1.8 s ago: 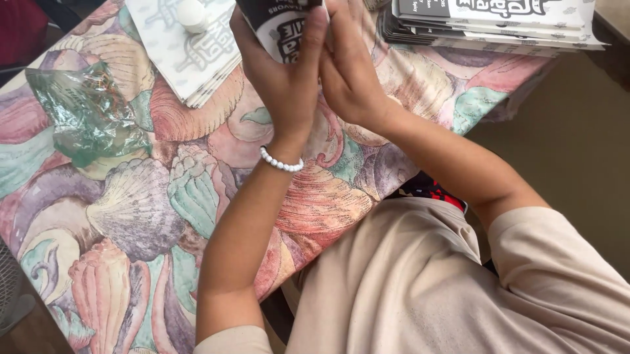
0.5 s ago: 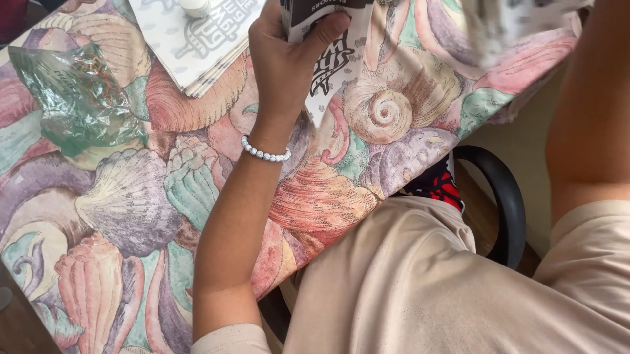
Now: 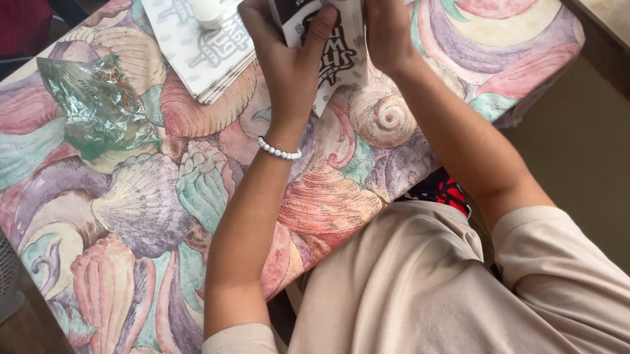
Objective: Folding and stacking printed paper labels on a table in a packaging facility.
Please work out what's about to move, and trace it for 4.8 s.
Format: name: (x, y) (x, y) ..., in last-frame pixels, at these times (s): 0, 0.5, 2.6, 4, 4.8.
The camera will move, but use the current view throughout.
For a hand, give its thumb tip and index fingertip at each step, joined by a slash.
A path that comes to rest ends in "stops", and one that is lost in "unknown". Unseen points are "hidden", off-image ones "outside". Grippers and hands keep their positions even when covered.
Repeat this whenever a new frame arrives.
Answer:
bundle of folded black-and-white printed labels: (325, 41) (336, 40) (344, 72) (341, 81) (352, 76)
left hand: (331, 11)/outside (346, 29)/outside (359, 86)/(316, 4) (384, 103)/(372, 29) (381, 107)/(385, 37)

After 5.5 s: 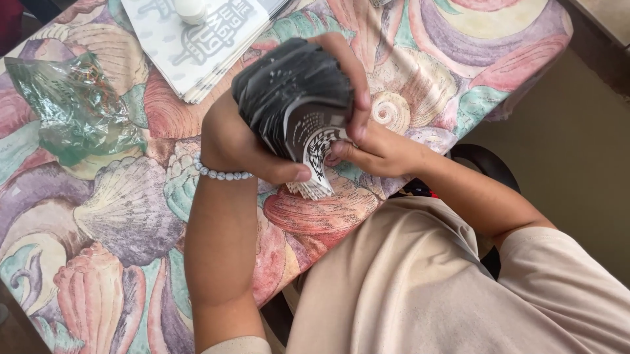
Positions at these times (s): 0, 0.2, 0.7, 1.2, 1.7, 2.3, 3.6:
bundle of folded black-and-white printed labels: (300, 118) (286, 87) (368, 89) (362, 86) stops
left hand: (319, 169)/(357, 100) (298, 95)/(301, 22) (315, 122)/(280, 35) (316, 128)/(309, 89) (324, 130)/(307, 89) (323, 127)/(311, 69) (305, 137)/(337, 108)
right hand: (335, 149)/(329, 154) (350, 109)/(336, 104) (377, 67)/(378, 66) (387, 122)/(334, 45) (378, 122)/(338, 47) (374, 109)/(335, 110) (402, 111)/(381, 103)

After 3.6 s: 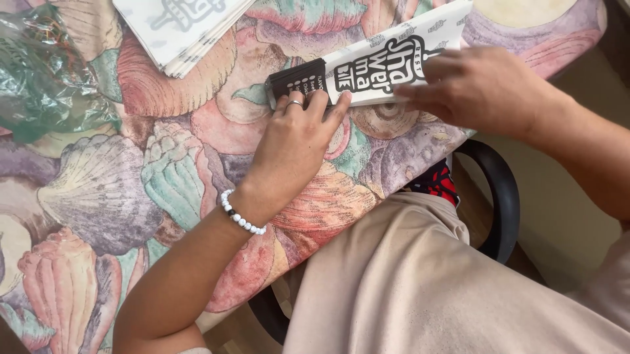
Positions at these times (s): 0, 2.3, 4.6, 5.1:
bundle of folded black-and-white printed labels: (372, 69) outside (418, 8) (414, 9)
left hand: (308, 125)/(347, 95) outside outside outside
right hand: (418, 104)/(395, 93) outside unknown

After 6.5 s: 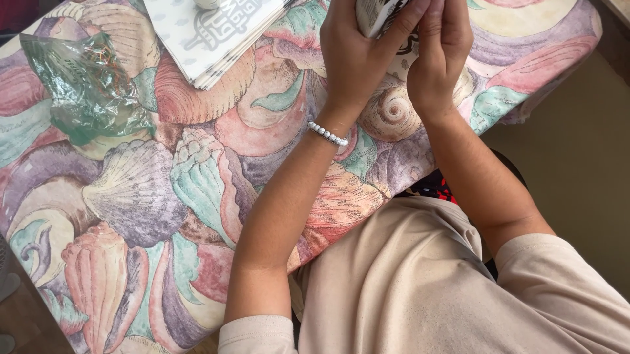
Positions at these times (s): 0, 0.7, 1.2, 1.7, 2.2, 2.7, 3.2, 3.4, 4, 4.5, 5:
bundle of folded black-and-white printed labels: (386, 20) (391, 17) (397, 18) (410, 55) (401, 78) (400, 69) (398, 70) (398, 70) (398, 67) (400, 69) (395, 61)
left hand: (422, 3)/outside (417, 9)/outside (417, 12)/outside (422, 49)/(374, 7) (366, 113)/(367, 21) (353, 107)/(346, 60) (351, 107)/(344, 63) (355, 109)/(345, 65) (338, 108)/(329, 63) (338, 105)/(331, 67) (339, 104)/(331, 71)
right hand: (435, 2)/outside (424, 9)/outside (422, 14)/outside (416, 6)/(422, 9) (385, 54)/(378, 58) (384, 48)/(372, 47) (409, 110)/(379, 29) (407, 109)/(383, 31) (411, 107)/(394, 30) (435, 108)/(403, 17) (389, 86)/(379, 70)

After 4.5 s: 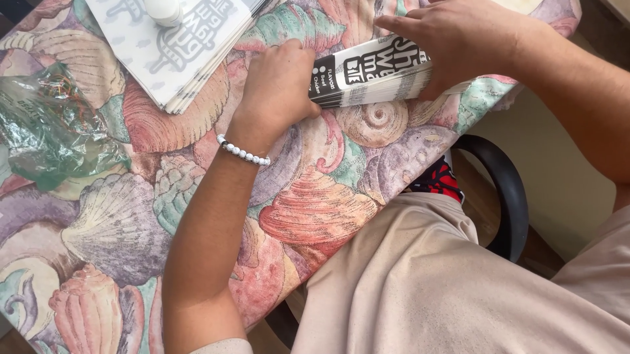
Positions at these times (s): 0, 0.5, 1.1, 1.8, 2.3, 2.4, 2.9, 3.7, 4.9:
bundle of folded black-and-white printed labels: (382, 71) (376, 65) (377, 69) (377, 72) (378, 70) (378, 70) (372, 73) (367, 76) (379, 74)
left hand: (321, 114)/(310, 76) (322, 113)/(310, 80) (333, 113)/(332, 59) (319, 123)/(354, 90) (322, 91)/(328, 54) (320, 94)/(328, 54) (327, 95)/(331, 55) (327, 95)/(330, 57) (345, 115)/(330, 64)
right hand: (422, 108)/(379, 16) (372, 92)/(360, 76) (385, 91)/(343, 94) (449, 91)/(401, 88) (450, 95)/(401, 90) (450, 93)/(399, 89) (400, 93)/(391, 86) (381, 105)/(357, 55) (396, 110)/(348, 25)

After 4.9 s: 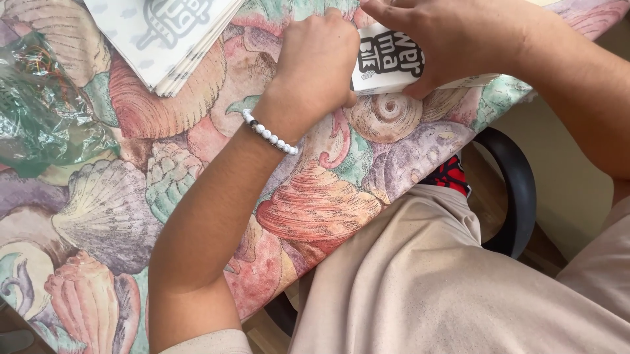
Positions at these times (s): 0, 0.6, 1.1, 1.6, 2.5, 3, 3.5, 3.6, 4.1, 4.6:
bundle of folded black-and-white printed labels: (396, 59) (404, 54) (401, 53) (401, 51) (402, 54) (428, 58) outside outside stops
left hand: (355, 103)/(341, 45) (354, 106)/(340, 48) (355, 104)/(340, 48) (369, 96)/(351, 28) (355, 104)/(338, 43) (362, 77)/(377, 1) unknown

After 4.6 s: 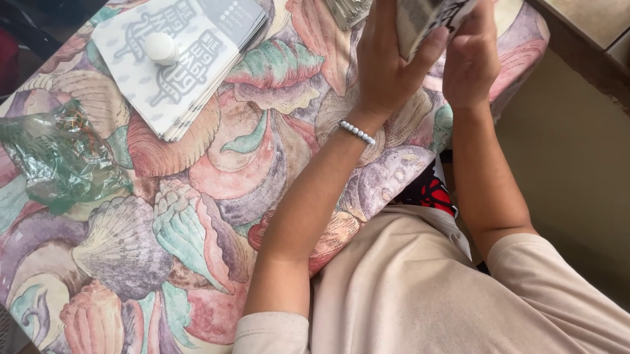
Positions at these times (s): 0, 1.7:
left hand: (440, 29)/outside (176, 110)/(141, 95)

